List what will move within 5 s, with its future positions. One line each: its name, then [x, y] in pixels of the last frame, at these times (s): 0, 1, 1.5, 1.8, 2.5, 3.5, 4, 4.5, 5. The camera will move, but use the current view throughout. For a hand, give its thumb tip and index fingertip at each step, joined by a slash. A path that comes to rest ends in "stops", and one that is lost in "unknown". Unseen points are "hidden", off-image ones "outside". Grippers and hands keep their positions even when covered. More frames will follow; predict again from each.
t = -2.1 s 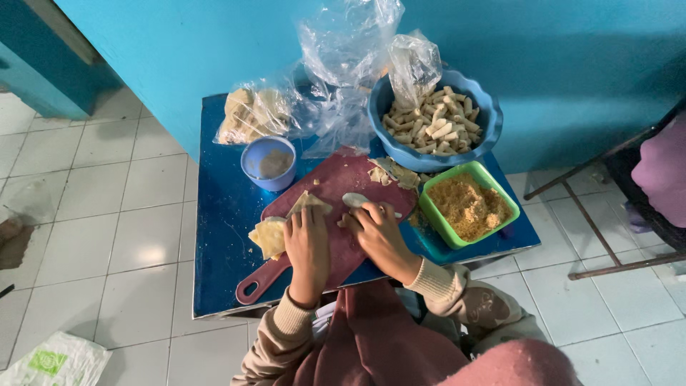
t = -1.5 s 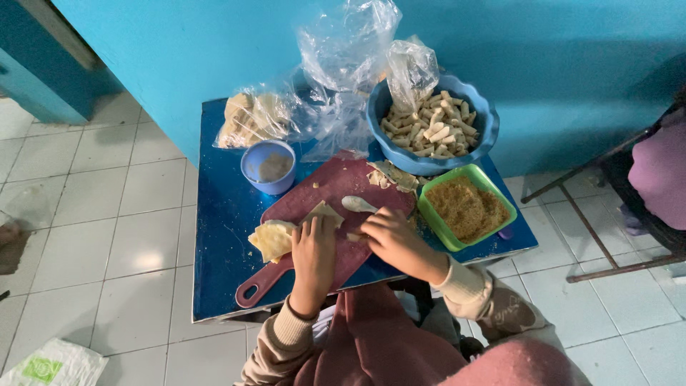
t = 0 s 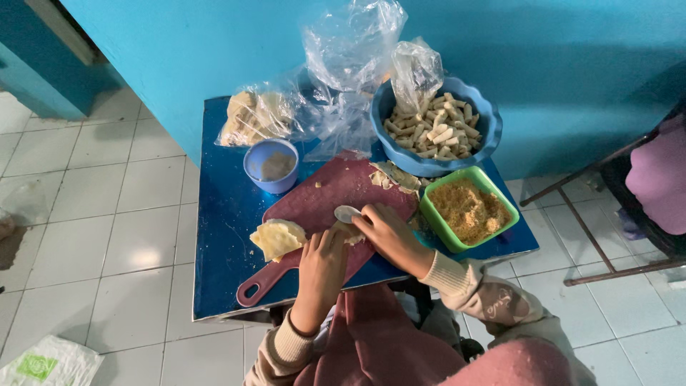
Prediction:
white plastic spoon: [350, 216] [352, 216] [363, 196] stops
left hand: [345, 247]/[344, 238] [347, 248]/[344, 237] [347, 248]/[346, 237] [346, 246]/[345, 238] [330, 240]/[322, 234] [341, 244]/[333, 231] [343, 244]/[332, 221] [343, 239]/[336, 232] [345, 242]/[342, 233]
right hand: [368, 229]/[354, 217] [370, 232]/[357, 222] [369, 211]/[367, 203] [373, 215]/[368, 208] [440, 206]/[445, 205] [360, 227]/[355, 222] [349, 239]/[346, 229] [366, 231]/[367, 219] [352, 235]/[357, 223]

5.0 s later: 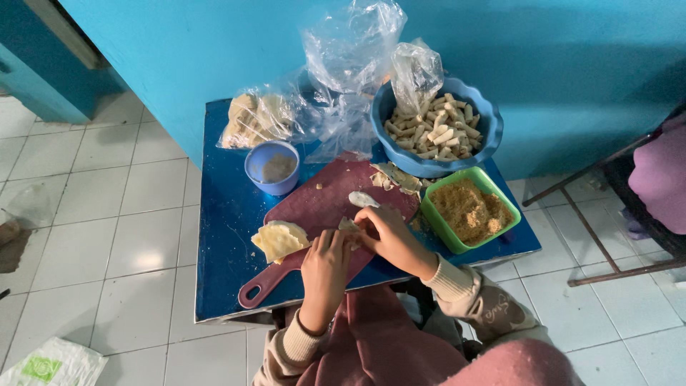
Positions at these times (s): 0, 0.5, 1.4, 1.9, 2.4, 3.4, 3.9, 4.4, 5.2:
thin pastry wrapper: [349, 231] [348, 233] [347, 228] [345, 227] [347, 231] [343, 225] [345, 229] [417, 151] hidden
thin pastry wrapper: hidden hidden hidden hidden hidden hidden hidden [304, 234] [336, 219]
stack of pastry wrappers: [279, 240] [279, 240] [279, 240] [279, 240] [279, 240] [279, 240] [290, 236] [298, 236] [278, 239]
left hand: [347, 243]/[344, 234] [347, 243]/[338, 239] [345, 234]/[340, 232] [343, 232]/[340, 220] [345, 241]/[343, 229] [295, 233]/[290, 212] [281, 230]/[276, 224] [295, 223]/[292, 221] [328, 245]/[325, 237]
right hand: [354, 237]/[358, 224] [359, 246]/[355, 237] [356, 232]/[357, 227] [362, 238]/[354, 227] [361, 242]/[353, 231] [351, 227]/[346, 217] [349, 229]/[350, 223] [424, 158]/[421, 147] [362, 219]/[351, 204]

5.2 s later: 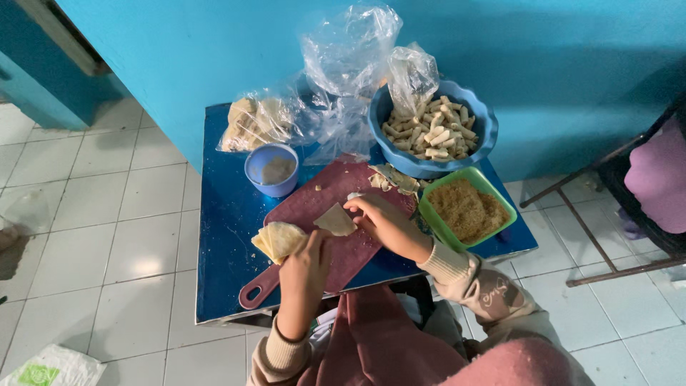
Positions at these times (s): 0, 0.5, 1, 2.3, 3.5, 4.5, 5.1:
white plastic spoon: [355, 196] [362, 201] [361, 202] [345, 203] [341, 205] [363, 200] [363, 200]
stack of pastry wrappers: [278, 241] [293, 236] [291, 239] [290, 240] [279, 239] stops
left hand: [328, 247]/[324, 239] [314, 244]/[289, 221] [287, 244]/[282, 224] [310, 236]/[306, 228] [337, 239]/[334, 230] stops
right hand: [360, 220]/[350, 206] [371, 206]/[370, 195] [373, 207]/[370, 197] [358, 211]/[353, 204] [353, 224]/[340, 203] [406, 204]/[407, 201] [445, 204]/[445, 207]

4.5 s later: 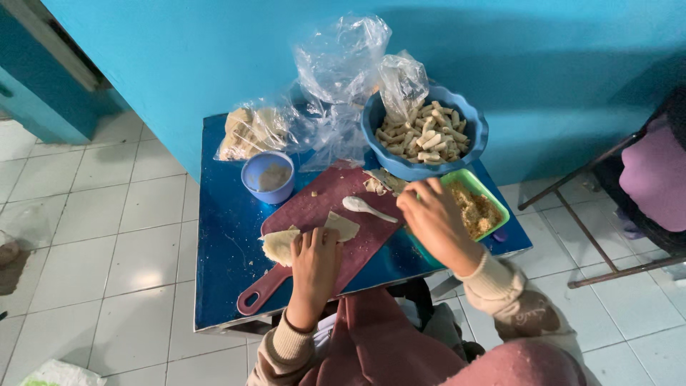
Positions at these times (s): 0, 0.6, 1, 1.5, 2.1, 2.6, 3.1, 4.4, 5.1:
left hand: [339, 245]/[335, 234] [334, 246]/[335, 236] [326, 240]/[315, 236] [332, 243]/[312, 240] [327, 240]/[316, 232] [333, 239]/[329, 232] [335, 242]/[332, 229] [333, 236]/[330, 231] [333, 231]/[331, 229]
right hand: [402, 208]/[403, 205] [441, 207]/[441, 210] [443, 193]/[448, 201] [342, 229]/[342, 226] [338, 237]/[337, 227] [356, 229]/[358, 220] [346, 228]/[347, 219] [343, 254]/[344, 235] [344, 230]/[344, 225]

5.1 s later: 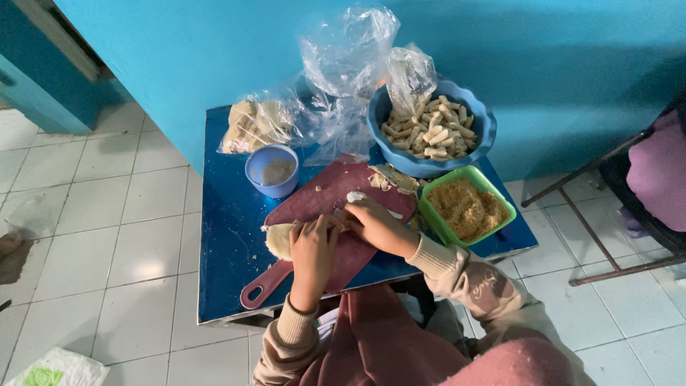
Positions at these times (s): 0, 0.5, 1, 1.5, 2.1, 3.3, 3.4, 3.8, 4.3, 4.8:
thin pastry wrapper: [339, 223] [339, 222] [342, 224] [341, 222] [337, 216] [356, 211] [356, 211] [355, 221] [428, 109] hidden
stack of pastry wrappers: [280, 240] [280, 240] [280, 240] [280, 240] [280, 240] [300, 240] stops
left hand: [337, 226]/[334, 224] [337, 229]/[331, 222] [337, 232]/[336, 227] [337, 242]/[335, 216] [306, 231]/[302, 206] [291, 233]/[287, 226] [292, 236]/[284, 229] [288, 231]/[283, 227] [286, 227]/[282, 226] [294, 227]/[292, 217]
right hand: [347, 225]/[348, 219] [355, 230]/[346, 216] [349, 229]/[346, 222] [354, 237]/[343, 219] [349, 221]/[335, 205] [368, 207]/[352, 209] [368, 209]/[351, 212] [367, 223]/[352, 219] [385, 192]/[383, 157] [345, 238]/[336, 216]

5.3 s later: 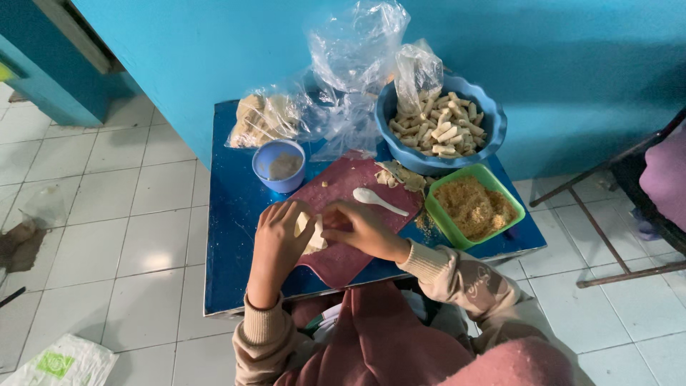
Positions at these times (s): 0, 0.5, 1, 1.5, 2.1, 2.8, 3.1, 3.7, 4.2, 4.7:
white plastic spoon: [372, 197] [372, 197] [366, 196] [363, 200] [356, 209] [364, 206] [363, 198] [375, 193] stops
thin pastry wrapper: [314, 229] [318, 226] [360, 223] stops
left hand: [314, 220]/[306, 213] [314, 223]/[307, 214] [348, 225]/[349, 212] [346, 236]/[352, 221] [348, 245]/[353, 225] [345, 245]/[352, 228] [343, 247]/[350, 227] [339, 245]/[346, 225] stops
right hand: [326, 235]/[323, 218] [325, 226]/[324, 212] [373, 208]/[376, 201] [373, 207]/[374, 201] [376, 225]/[364, 213] [384, 219]/[364, 209] [372, 215]/[363, 205] [385, 222]/[372, 203] [380, 229]/[363, 209] [387, 232]/[374, 222]

